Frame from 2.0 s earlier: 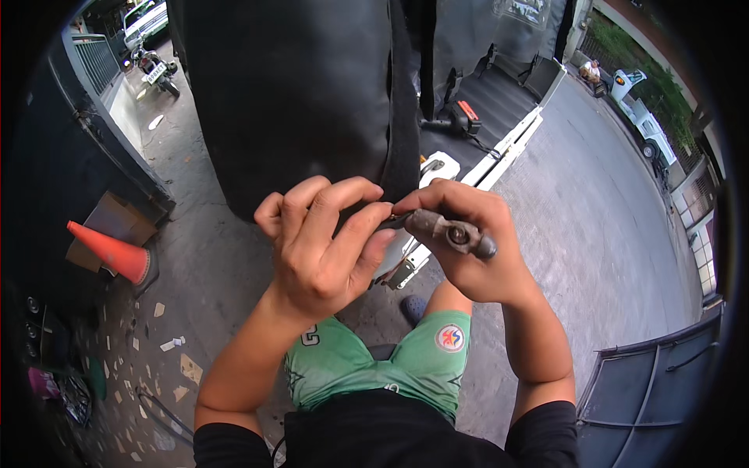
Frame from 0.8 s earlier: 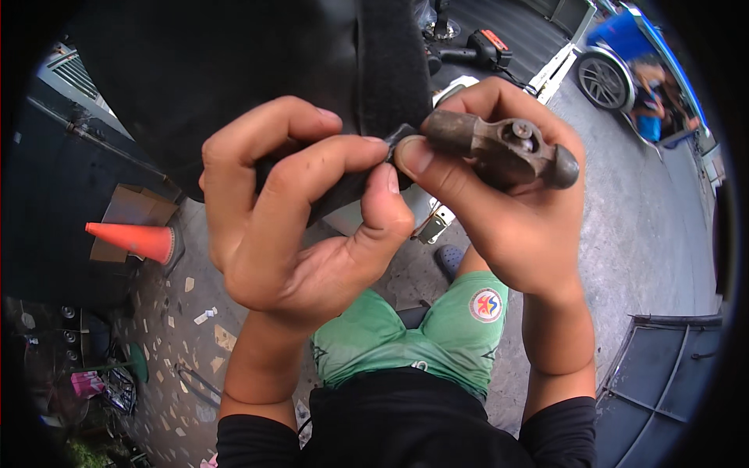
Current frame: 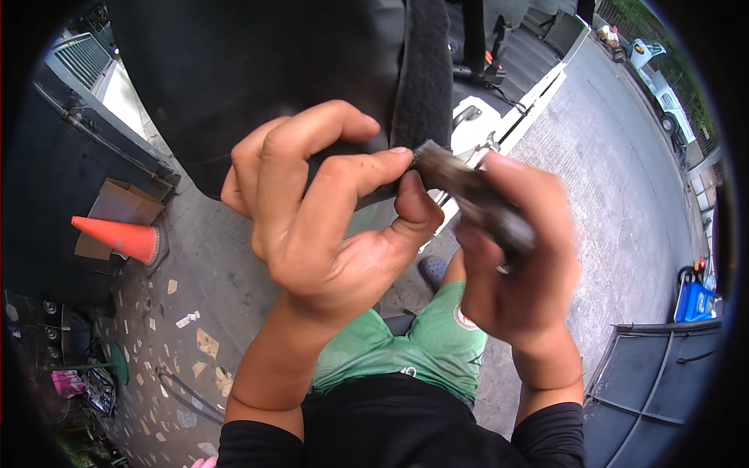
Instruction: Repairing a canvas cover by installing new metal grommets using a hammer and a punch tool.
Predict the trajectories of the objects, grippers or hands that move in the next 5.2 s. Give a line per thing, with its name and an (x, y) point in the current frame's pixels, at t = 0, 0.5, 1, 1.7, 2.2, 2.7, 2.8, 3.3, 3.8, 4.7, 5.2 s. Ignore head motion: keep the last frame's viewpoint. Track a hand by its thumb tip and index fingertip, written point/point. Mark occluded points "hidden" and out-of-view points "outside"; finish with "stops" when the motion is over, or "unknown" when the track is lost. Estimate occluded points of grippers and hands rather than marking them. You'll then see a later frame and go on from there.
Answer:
ball-peen hammer: (482, 206) (467, 205) (464, 206) (458, 189) (436, 152) (463, 172) (491, 197) (503, 231) (626, 349) (542, 446) (541, 229)
black canvas cover: (287, 68) (287, 69) (288, 71) (288, 65) (278, 42) (283, 67) (280, 74) (283, 80) (304, 58) (278, 53) (282, 59)
left hand: (415, 165)/(397, 150) (407, 164)/(399, 150) (403, 170)/(395, 155) (385, 169)/(382, 149) (385, 157)/(378, 144) (395, 158)/(379, 143) (402, 159)/(386, 145) (402, 165)/(386, 153) (408, 163)/(396, 153) (371, 162)/(356, 153) (385, 156)/(374, 146)
right hand: (459, 225)/(492, 152) (451, 217)/(483, 151) (444, 223)/(468, 155) (449, 199)/(452, 140) (430, 173)/(430, 118) (445, 182)/(441, 125) (453, 194)/(453, 134) (467, 203)/(473, 153) (671, 332)/(646, 296) (637, 445)/(645, 437) (488, 250)/(499, 197)

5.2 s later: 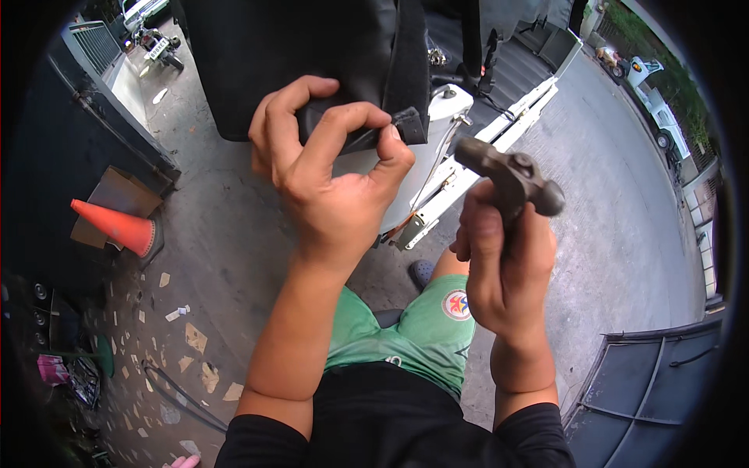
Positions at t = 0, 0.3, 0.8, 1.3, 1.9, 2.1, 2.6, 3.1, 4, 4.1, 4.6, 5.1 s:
ball-peen hammer: (513, 190) (451, 142) (481, 166) (468, 165) (478, 173) (462, 175) (443, 193) (435, 193) (495, 190) (473, 190) (447, 190) (458, 220)
black canvas cover: (304, 49) (309, 57) (314, 65) (314, 66) (313, 65) (312, 68) (314, 66) (315, 66) (312, 57) (309, 59) (315, 63) (319, 65)
left hand: (379, 133)/(371, 122) (400, 131)/(382, 119) (403, 137)/(390, 123) (404, 134)/(389, 122) (403, 139)/(382, 124) (407, 140)/(380, 126) (394, 151)/(382, 131) (389, 154)/(388, 129) (394, 148)/(392, 130) (393, 147)/(391, 129) (392, 153)/(394, 124) (397, 163)/(394, 144)
right hand: (466, 208)/(474, 164) (436, 170)/(444, 137) (438, 188)/(449, 149) (435, 191)/(443, 159) (436, 210)/(437, 171) (430, 203)/(437, 170) (428, 219)/(437, 193) (412, 214)/(422, 192) (451, 208)/(450, 194) (428, 207)/(435, 191) (413, 208)/(423, 195) (403, 227)/(413, 219)

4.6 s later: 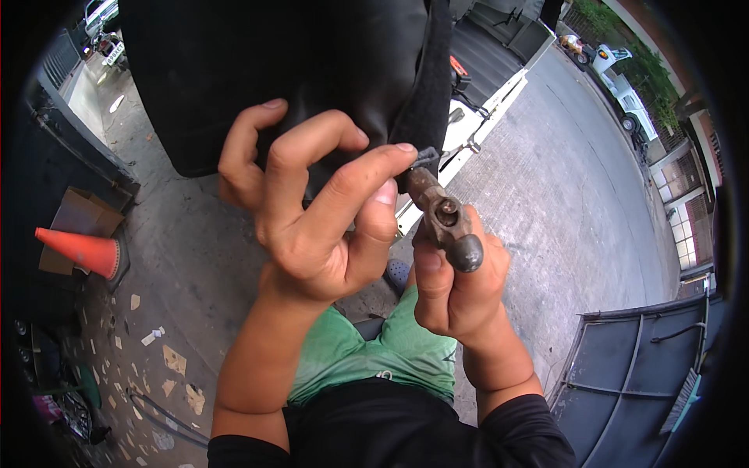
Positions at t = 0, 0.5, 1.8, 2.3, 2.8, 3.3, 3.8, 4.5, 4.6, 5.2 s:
ball-peen hammer: (446, 220) (457, 250) (472, 175) (466, 189) (444, 227) (468, 229) (484, 234) (451, 240) (448, 241) (456, 246)
black canvas cover: (287, 68) (290, 70) (267, 44) (266, 45) (257, 75) (291, 103) (308, 117) (289, 122) (283, 121) (274, 104)
silver metal grommet: hidden hidden hidden hidden (374, 200) (421, 219) (428, 247) (424, 264) (419, 263) (403, 271)
left hand: (386, 183)/(386, 146) (394, 198)/(387, 170) (355, 189)/(332, 155) (379, 192)/(362, 170) (357, 207)/(365, 216) (380, 243)/(396, 216) (416, 260)/(416, 227) (390, 274)/(400, 241) (395, 278)/(401, 240) (380, 279)/(403, 237)
right hand: (409, 241)/(418, 225) (396, 261)/(405, 251) (397, 183)/(423, 137) (397, 188)/(422, 165) (393, 208)/(386, 209) (434, 221)/(413, 227) (438, 236)/(432, 203) (433, 247)/(402, 230) (433, 245)/(403, 227) (415, 264)/(397, 239)

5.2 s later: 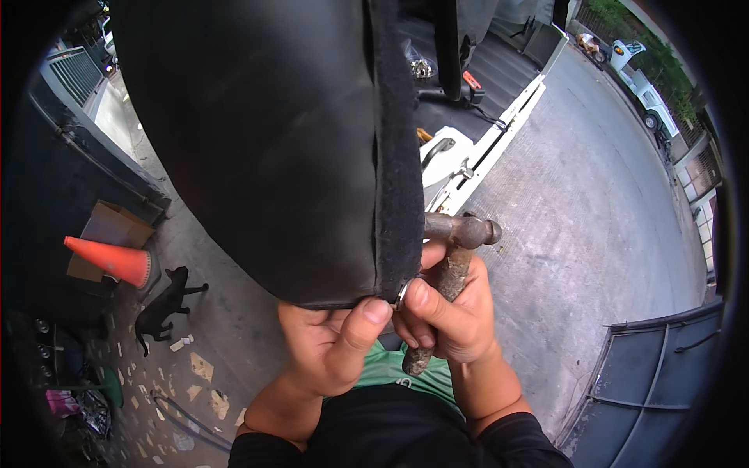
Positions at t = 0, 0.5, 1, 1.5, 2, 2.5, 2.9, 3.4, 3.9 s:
ball-peen hammer: (454, 270) (451, 271) (434, 267) (430, 277) (437, 271) (422, 298) (390, 302) (408, 194) (426, 148)
black canvas cover: (281, 146) (269, 132) (263, 141) (255, 143) (249, 131) (250, 126) (254, 114) (236, 79) (249, 82)
silver metal grommet: (403, 294) (394, 292) (394, 281) (376, 282) (361, 267) (362, 240) (361, 237) hidden hidden
left hand: (377, 302)/(403, 263) (377, 300)/(405, 257) (363, 297)/(390, 267) (365, 288)/(362, 269) (346, 275)/(342, 268) (335, 234)/(343, 244) (335, 238)/(349, 259) (348, 238)/(347, 208) (350, 194)/(345, 191)
right hand: (414, 288)/(400, 264) (403, 285)/(392, 267) (409, 263)/(389, 253) (395, 273)/(378, 256) (365, 276)/(386, 247) (389, 270)/(392, 230) (390, 255)/(366, 236) (403, 227)/(390, 201) (390, 193)/(387, 142)

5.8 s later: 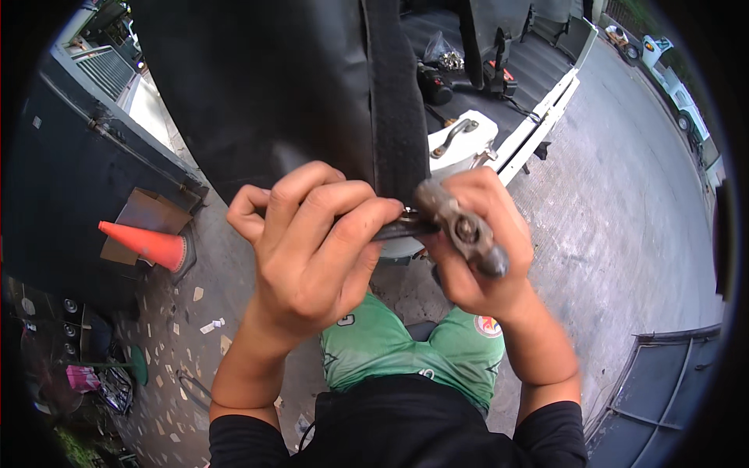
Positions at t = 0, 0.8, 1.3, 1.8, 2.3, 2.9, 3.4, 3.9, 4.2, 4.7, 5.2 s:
ball-peen hammer: (463, 232) (477, 240) (476, 244) (449, 258) (455, 262) (461, 263) (474, 262) (462, 228) (406, 233) (423, 235) (477, 230)
black canvas cover: (287, 94) (313, 132) (321, 139) (310, 144) (305, 140) (310, 141) (310, 124) (312, 89) (256, 42) (257, 42) (311, 86)
silver metal grommet: (408, 212) (424, 239) (429, 254) (414, 272) (409, 267) (399, 268) (399, 249) (408, 229) (369, 236) (379, 231) (408, 241)
left hand: (373, 230)/(383, 202) (363, 281)/(365, 258) (395, 253)/(414, 228) (398, 279)/(411, 233) (395, 283)/(407, 249) (379, 279)/(392, 243) (380, 258)/(374, 234) (387, 233)/(393, 220) (358, 236)/(362, 218) (364, 238)/(363, 215) (399, 245)/(402, 227)
right hand: (424, 224)/(433, 195) (431, 240)/(446, 212) (438, 248)/(436, 206) (426, 261)/(407, 232) (411, 266)/(403, 235) (397, 280)/(423, 227) (401, 259)/(417, 243) (410, 233)/(422, 214) (390, 247)/(404, 224) (397, 248)/(413, 234) (418, 247)/(437, 185)

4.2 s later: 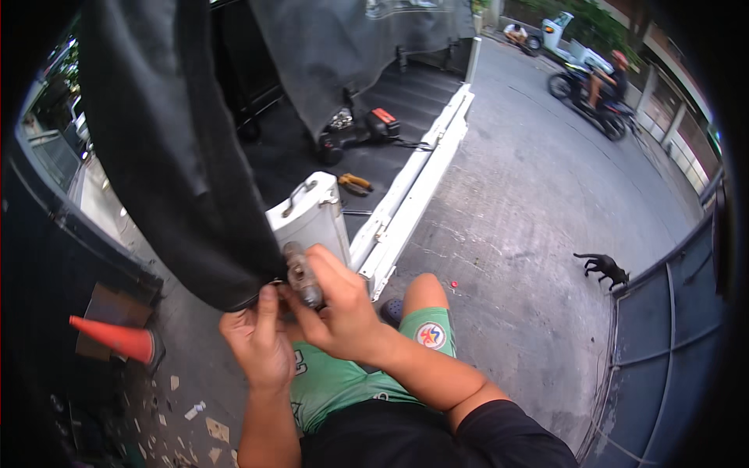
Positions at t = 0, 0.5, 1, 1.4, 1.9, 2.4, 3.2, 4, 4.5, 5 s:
ball-peen hammer: (302, 275) (314, 273) (353, 258) (352, 269) (322, 314) (327, 271) (312, 193) (359, 260) (353, 252) (332, 242)
black canvas cover: (176, 158) (176, 159) (215, 183) (214, 196) (197, 190) (198, 187) (208, 199) stops
silver metal grommet: (276, 283) (282, 278) (303, 280) (297, 273) (289, 265) (291, 252) hidden hidden hidden hidden
left hand: (269, 285)/(268, 271) (273, 285)/(269, 269) (296, 284)/(295, 271) (285, 279)/(283, 266) (276, 262)/(288, 268) (290, 288)/(267, 275) (274, 241)/(268, 222) (279, 236)/(274, 222) stops
right hand: (295, 289)/(297, 269) (298, 288)/(306, 274) (310, 282)/(317, 234) (303, 281)/(308, 261) (320, 284)/(289, 268) (329, 261)/(305, 231) (296, 221)/(312, 208) (341, 265)/(332, 238) (341, 270)/(337, 241) (325, 258)/(319, 235)

